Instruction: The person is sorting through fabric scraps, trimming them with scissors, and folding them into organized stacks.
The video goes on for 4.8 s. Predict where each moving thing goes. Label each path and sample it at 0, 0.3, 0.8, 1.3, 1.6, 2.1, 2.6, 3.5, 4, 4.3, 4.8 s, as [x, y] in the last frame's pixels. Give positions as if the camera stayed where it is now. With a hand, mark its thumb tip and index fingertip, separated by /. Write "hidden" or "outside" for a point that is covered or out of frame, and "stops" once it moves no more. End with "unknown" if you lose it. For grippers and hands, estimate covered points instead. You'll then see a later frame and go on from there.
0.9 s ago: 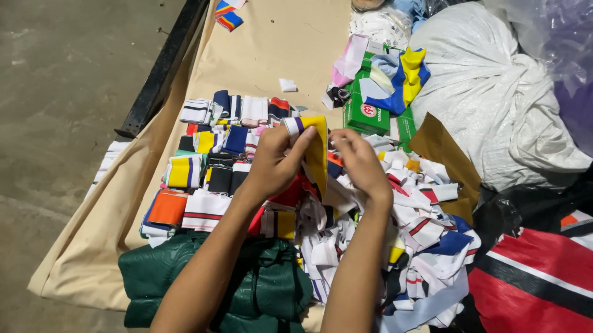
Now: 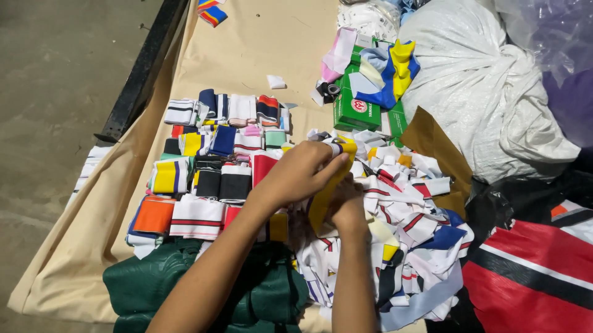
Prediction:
yellow fabric strip with purple and white edge: [332, 176] [338, 138] [307, 127] [293, 125] [300, 116] [292, 113] [306, 123] [276, 111] [279, 110] [285, 107] [282, 103]
yellow fabric strip with purple and white edge: hidden hidden hidden [326, 147] [331, 148] [310, 134] [302, 162] [285, 138] [286, 134] [292, 133] [291, 136]
bunch of white, orange and navy fabric scraps: [347, 176] [351, 126] [335, 110] [333, 101] stops
left hand: [345, 157]/[323, 172] [362, 162]/[340, 178] [308, 117]/[300, 146] [273, 92]/[305, 109] [303, 122]/[303, 131] [297, 125]/[301, 126] [300, 120]/[294, 150] [275, 110]/[273, 89] [274, 102]/[278, 100] [274, 101]/[279, 87] [267, 97]/[271, 84]
right hand: [311, 185]/[325, 160] [350, 140]/[357, 129] [321, 135]/[340, 100] [321, 169]/[326, 146] [334, 138]/[328, 129] [350, 103]/[289, 106] [311, 118]/[303, 117] [274, 99]/[267, 108] [284, 103]/[274, 106] [276, 122]/[274, 117] [275, 116]/[275, 84]

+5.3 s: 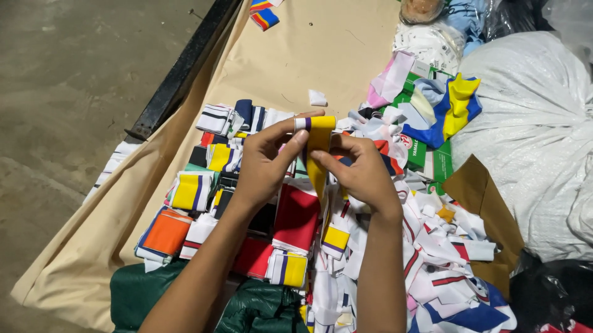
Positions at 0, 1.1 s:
yellow fabric strip with purple and white edge: [317, 141] [300, 128]
left hand: [314, 131]/[323, 120] [302, 127]/[307, 110]
right hand: [313, 152]/[310, 151] [310, 155]/[303, 162]

